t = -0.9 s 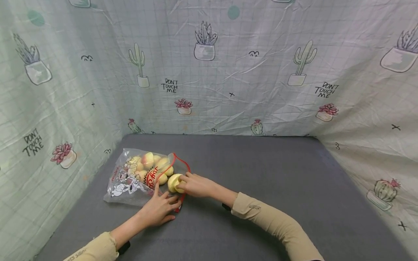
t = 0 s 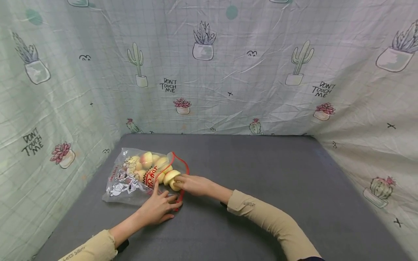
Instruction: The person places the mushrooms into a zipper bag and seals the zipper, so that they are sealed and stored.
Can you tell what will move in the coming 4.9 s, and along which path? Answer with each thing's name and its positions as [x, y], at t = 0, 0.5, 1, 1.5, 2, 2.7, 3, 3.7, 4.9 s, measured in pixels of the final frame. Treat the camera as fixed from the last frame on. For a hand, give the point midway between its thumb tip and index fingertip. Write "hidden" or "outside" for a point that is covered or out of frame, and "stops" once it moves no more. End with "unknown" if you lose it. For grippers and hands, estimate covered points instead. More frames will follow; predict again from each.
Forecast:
pale yellow toy mushroom: [173, 180] [172, 180] [170, 180] [170, 179] [169, 179] stops
right hand: [176, 188] [174, 186] [167, 185] [176, 188] [175, 188] [171, 189] [172, 188] [170, 187] [179, 195]

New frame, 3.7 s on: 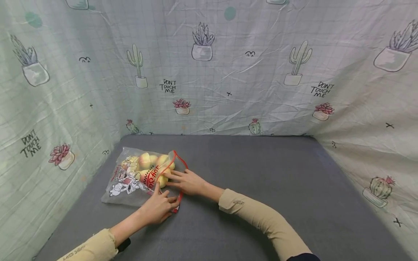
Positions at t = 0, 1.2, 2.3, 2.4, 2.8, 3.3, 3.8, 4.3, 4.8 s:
left hand: [175, 210] [173, 207] [161, 210] [161, 210] [160, 210] [162, 211] [167, 204] [166, 200] [166, 199]
right hand: [169, 188] [178, 195] [174, 204] [174, 205] [174, 207] [172, 205] [171, 200] stops

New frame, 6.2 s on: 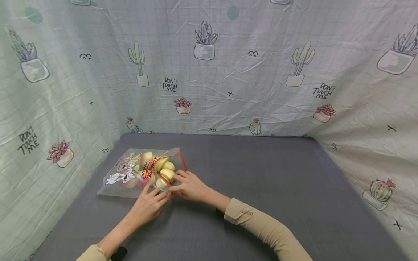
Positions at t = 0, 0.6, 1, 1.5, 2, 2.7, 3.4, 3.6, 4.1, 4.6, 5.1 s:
left hand: [164, 201] [161, 200] [160, 201] [158, 201] [158, 201] [158, 200] [158, 201] [158, 200] [159, 203] [157, 204] [156, 204]
right hand: [169, 193] [168, 190] [167, 187] [168, 184] [169, 181] [171, 176] [174, 172] [175, 172] [180, 167] [182, 166] [184, 163]

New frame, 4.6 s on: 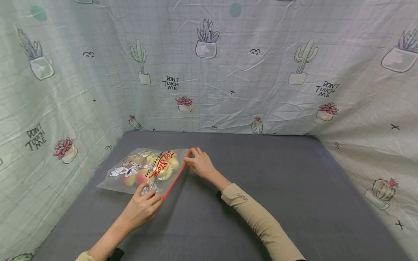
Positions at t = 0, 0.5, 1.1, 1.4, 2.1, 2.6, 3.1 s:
right hand: [183, 163] [185, 161] [187, 157] [187, 156] [191, 155] [190, 155] [190, 158]

